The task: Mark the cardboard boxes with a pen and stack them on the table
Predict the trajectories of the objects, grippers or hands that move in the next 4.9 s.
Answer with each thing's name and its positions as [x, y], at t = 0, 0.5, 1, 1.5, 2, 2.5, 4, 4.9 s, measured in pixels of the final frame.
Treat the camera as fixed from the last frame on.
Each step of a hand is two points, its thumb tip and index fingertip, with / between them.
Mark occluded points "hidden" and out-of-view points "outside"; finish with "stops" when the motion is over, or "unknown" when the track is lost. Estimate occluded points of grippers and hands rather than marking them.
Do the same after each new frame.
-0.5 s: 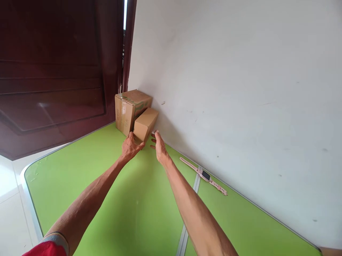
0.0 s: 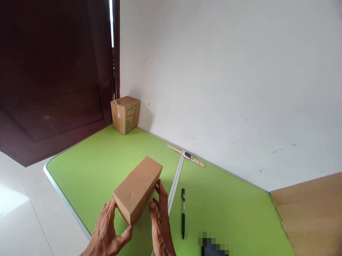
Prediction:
small brown box with white label: [138, 188] [130, 242] [142, 240] outside outside outside outside outside
black and clear pen: [183, 213] [183, 213] [183, 213] [183, 213] [183, 213] [183, 213] [183, 213] outside
left hand: [127, 220]/[119, 195] [113, 244]/[107, 208] [109, 238]/[116, 204] [116, 206]/[123, 201] [109, 203]/[128, 200] [109, 200]/[150, 199] outside/[148, 235] outside/[143, 226]
right hand: [153, 198]/[159, 180] [173, 244]/[156, 216] [172, 249]/[168, 213] outside/[189, 250] outside outside/[202, 255] outside outside

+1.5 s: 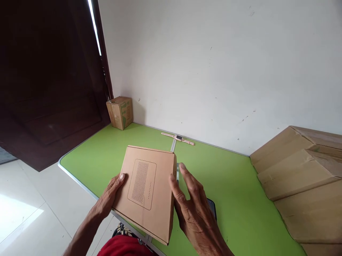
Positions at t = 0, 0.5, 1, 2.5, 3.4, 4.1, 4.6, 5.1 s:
small brown box with white label: [145, 191] [142, 204] [154, 206] [151, 243] [162, 250] outside outside [168, 250]
black and clear pen: [178, 173] [178, 173] [178, 173] [178, 173] [276, 240] outside outside [191, 166]
left hand: [122, 174]/[128, 175] [116, 168]/[131, 168] [115, 158]/[145, 159] [149, 212]/[149, 192] [149, 242]/[145, 189] outside/[148, 192] outside/[147, 192] [146, 236]/[141, 192]
right hand: [190, 197]/[168, 176] [176, 211]/[167, 199] [176, 216]/[182, 186] [159, 216]/[159, 203] [214, 205]/[215, 205] [169, 235]/[165, 228] [185, 235]/[182, 236] [184, 174]/[184, 183]

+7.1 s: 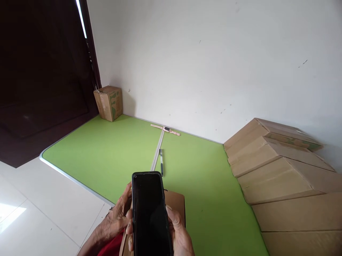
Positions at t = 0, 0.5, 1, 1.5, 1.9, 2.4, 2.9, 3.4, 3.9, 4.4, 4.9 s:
small brown box with white label: [153, 226] [153, 229] [146, 232] [152, 230] [154, 230] [161, 213] [238, 163] [233, 155] [239, 139] hidden hidden
black smartphone: [151, 216] [155, 218] [177, 227] [196, 212] [193, 211] [191, 204] [191, 204] [191, 204] [191, 204] hidden hidden
right hand: [166, 203]/[146, 213] [167, 205]/[146, 205] [206, 214]/[167, 207] [208, 206]/[210, 222] [203, 209]/[202, 215] unknown

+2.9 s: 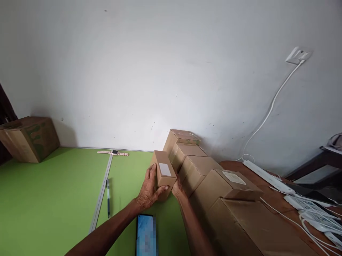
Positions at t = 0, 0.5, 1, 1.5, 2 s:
small brown box with white label: [164, 173] [165, 163] [167, 148] hidden hidden
green-printed coconut cardboard box: [30, 139] [30, 139] [30, 139] [30, 139] [39, 137]
left hand: [167, 186]/[156, 162] [163, 182]/[155, 161] [171, 164]/[162, 154] [62, 141]/[43, 137] [47, 143]/[5, 136]

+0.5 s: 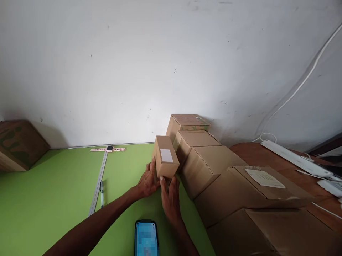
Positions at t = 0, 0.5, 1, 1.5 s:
small brown box with white label: [165, 158] [166, 139] hidden hidden
left hand: [164, 180]/[153, 156] [172, 157]/[161, 146] [38, 148]/[15, 147] [29, 151]/outside

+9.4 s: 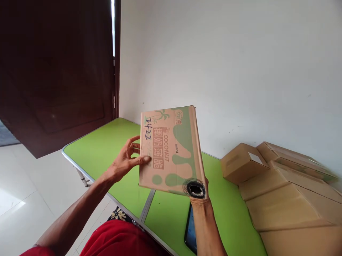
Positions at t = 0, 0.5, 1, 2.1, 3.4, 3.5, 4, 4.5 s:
green-printed coconut cardboard box: [171, 149] [162, 209] [165, 204] [156, 203] [152, 212] [152, 212] [160, 209] [160, 216]
black and clear pen: hidden hidden hidden hidden [181, 171] [181, 171] [169, 169] [214, 181]
left hand: [149, 158]/[144, 141] [169, 237]/outside unknown

